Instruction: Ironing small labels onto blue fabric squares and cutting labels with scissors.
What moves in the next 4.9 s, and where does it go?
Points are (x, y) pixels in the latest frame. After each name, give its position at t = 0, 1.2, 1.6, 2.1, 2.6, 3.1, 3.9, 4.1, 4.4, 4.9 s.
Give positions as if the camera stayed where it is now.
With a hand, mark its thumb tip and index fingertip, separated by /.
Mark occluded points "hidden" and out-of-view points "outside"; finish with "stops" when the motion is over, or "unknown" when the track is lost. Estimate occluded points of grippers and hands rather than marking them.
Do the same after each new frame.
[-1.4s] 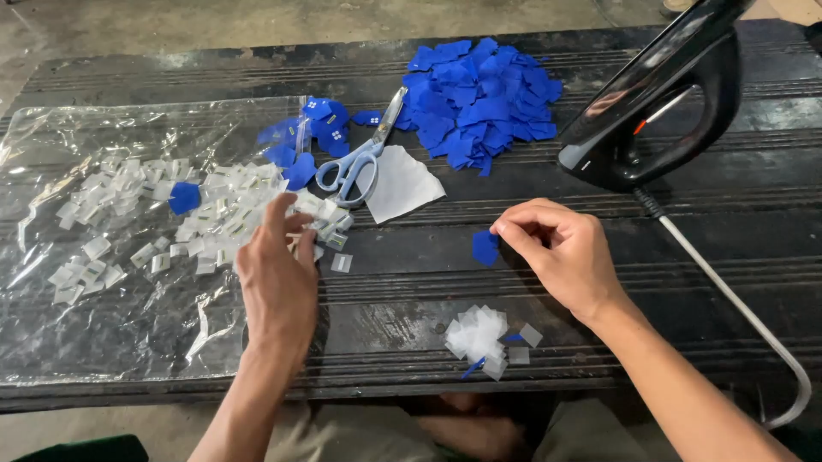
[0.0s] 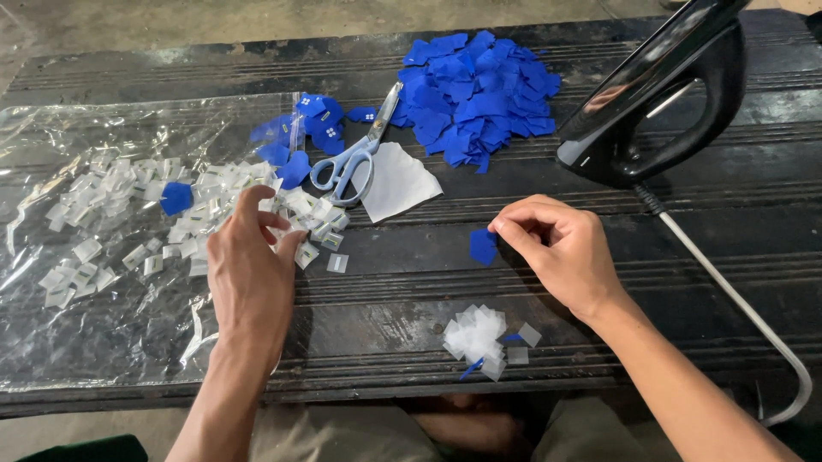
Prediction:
small clear transfer label: hidden hidden hidden (446, 226) (491, 220) (490, 217) (489, 220) (489, 221) (486, 221) (487, 233)
left hand: (298, 237)/(271, 195) (283, 229)/(261, 184) (291, 217)/(265, 173) (439, 226)/(457, 209) (492, 223)/(492, 211) (486, 224)/(485, 213) (486, 222)/(483, 205) (488, 224)/(480, 205) (486, 225)/(480, 208) (479, 259)/(469, 236)
right hand: (495, 224)/(493, 228) (496, 224)/(493, 231) (497, 224)/(494, 230) (492, 222)/(489, 219) (498, 229)/(496, 213) (495, 224)/(495, 210) (483, 242)/(490, 214) (485, 238)/(491, 213) (487, 236)/(490, 219) (494, 243)/(491, 220)

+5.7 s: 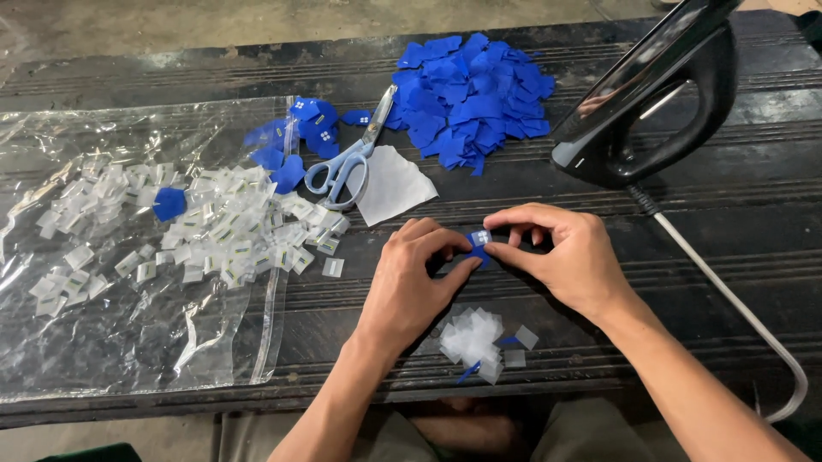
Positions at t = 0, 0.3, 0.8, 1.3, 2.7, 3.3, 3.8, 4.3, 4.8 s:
white pressing cloth: (393, 185) (393, 185) (393, 185) (393, 185) (393, 185) (441, 186) (484, 235) (489, 245) (487, 247)
left hand: (475, 263)/(470, 251) (476, 263)/(469, 251) (476, 263)/(469, 251) (475, 263)/(470, 250) (466, 238)/(459, 241) (462, 237)/(460, 207) (505, 292)/(498, 288) (489, 268)/(459, 235) (486, 268)/(460, 235)
right hand: (486, 250)/(485, 222) (488, 246)/(486, 224) (488, 247)/(485, 230) (486, 244)/(480, 223) (505, 220)/(497, 209) (537, 193)/(506, 186) (507, 222)/(513, 196) (501, 228)/(510, 209) (518, 215)/(514, 209)

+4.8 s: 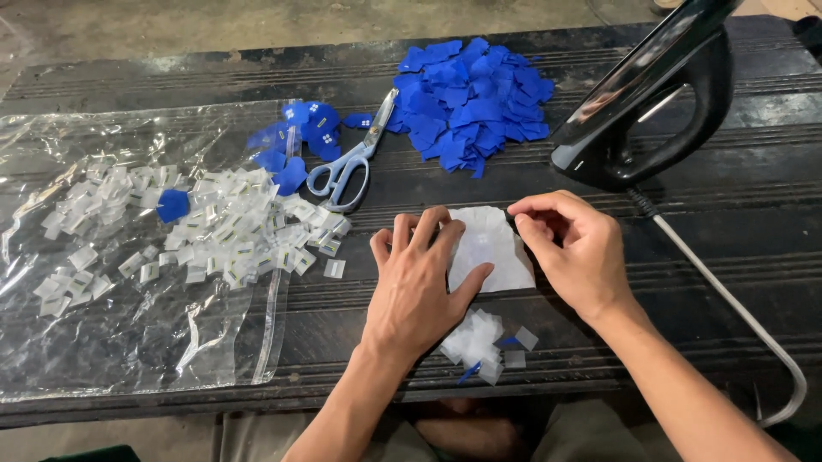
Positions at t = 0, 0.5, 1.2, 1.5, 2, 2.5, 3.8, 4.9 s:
black clothes iron: (647, 99) (647, 99) (651, 97) (639, 96) (611, 193) (611, 196) (606, 194) (628, 163)
right hand: (518, 217)/(513, 211) (622, 169)/(655, 185) (693, 91)/(680, 119) (679, 70)/(684, 113) (575, 136)/(636, 169) (549, 176)/(620, 182) (545, 173)/(614, 179) (605, 104)/(642, 136)

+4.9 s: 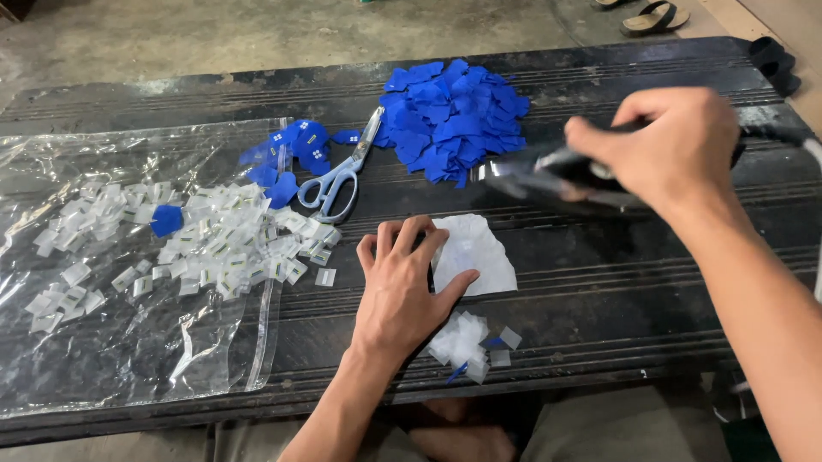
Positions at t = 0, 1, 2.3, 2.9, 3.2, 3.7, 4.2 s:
white pressing cloth: (473, 255) (472, 253) (453, 223) (406, 183) (392, 190) (382, 192) (377, 193)
black clothes iron: (593, 169) (601, 109) stops
left hand: (476, 275)/(447, 242) (475, 274)/(447, 241) (442, 241)/(448, 242) (399, 232)/(403, 210) (387, 238)/(391, 213) (380, 231)/(377, 218) (463, 259)/(446, 235)
right hand: (571, 117)/(606, 145) (676, 76)/(644, 122) (483, 246)/(472, 249) (478, 250)/(468, 255) (478, 250)/(469, 251) (480, 250)/(469, 251) (475, 241)/(465, 228)

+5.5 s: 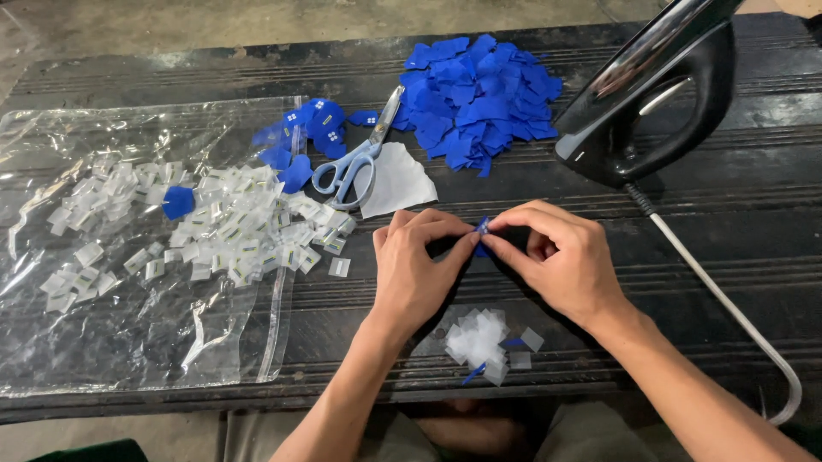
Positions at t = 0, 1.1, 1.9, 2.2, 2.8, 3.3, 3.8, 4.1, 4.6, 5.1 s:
blue fabric piece: (482, 236) (484, 235) (475, 228) (474, 228) (474, 230) (476, 228) (481, 235) (479, 234) (479, 234) (452, 210)
small clear transfer label: (483, 226) (487, 226) (498, 236) (507, 326) hidden hidden hidden hidden hidden hidden
left hand: (478, 238)/(477, 237) (478, 240)/(480, 238) (459, 229)/(463, 227) (458, 229)/(464, 227) (457, 229)/(463, 228) (460, 229)/(464, 227) (471, 234)/(473, 239) (470, 231)/(473, 235) (468, 227)/(471, 227) (439, 208)/(442, 204)
right hand: (491, 236)/(494, 230) (493, 237)/(492, 232) (508, 230)/(507, 228) (513, 331)/(514, 327) (504, 338)/(505, 318) (490, 220)/(494, 181) (485, 224)/(485, 197) (488, 224)/(488, 199) (487, 223)/(487, 203) (485, 226)/(487, 207)

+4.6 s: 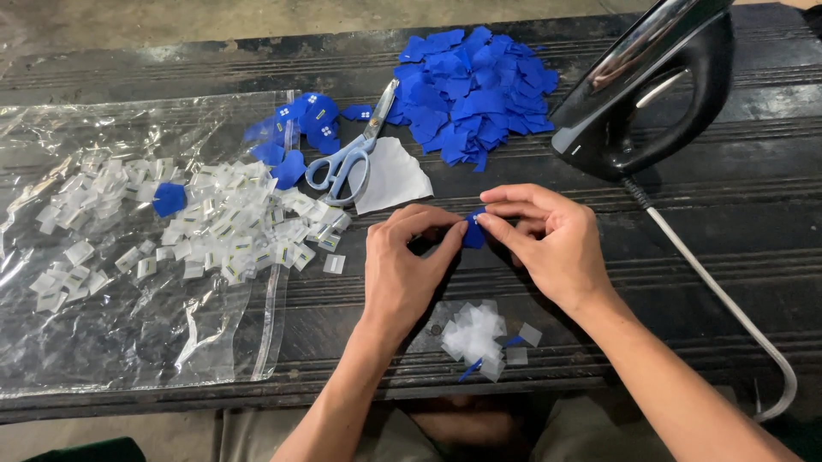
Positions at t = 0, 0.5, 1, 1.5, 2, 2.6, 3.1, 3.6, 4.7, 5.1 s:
blue fabric piece: (474, 230) (447, 205) (325, 114) (320, 120) stops
blue fabric piece: hidden hidden hidden hidden hidden hidden (462, 138) (482, 216) (478, 247) (478, 242)
left hand: (463, 223)/(466, 223) (434, 204)/(437, 199) (311, 122)/(318, 119) (381, 165)/(387, 147) (451, 172)/(453, 151) (465, 158)/(467, 166) (449, 146)/(460, 147) (471, 219)/(474, 205) (467, 240)/(469, 228) (467, 233)/(470, 228)
right hand: (482, 219)/(482, 198) (480, 221)/(483, 202) (488, 221)/(483, 204) (493, 217)/(479, 206) (493, 218)/(479, 207) (494, 219)/(479, 209) (498, 211)/(481, 200) (492, 210)/(490, 207) (485, 250)/(484, 227) (489, 242)/(491, 217)

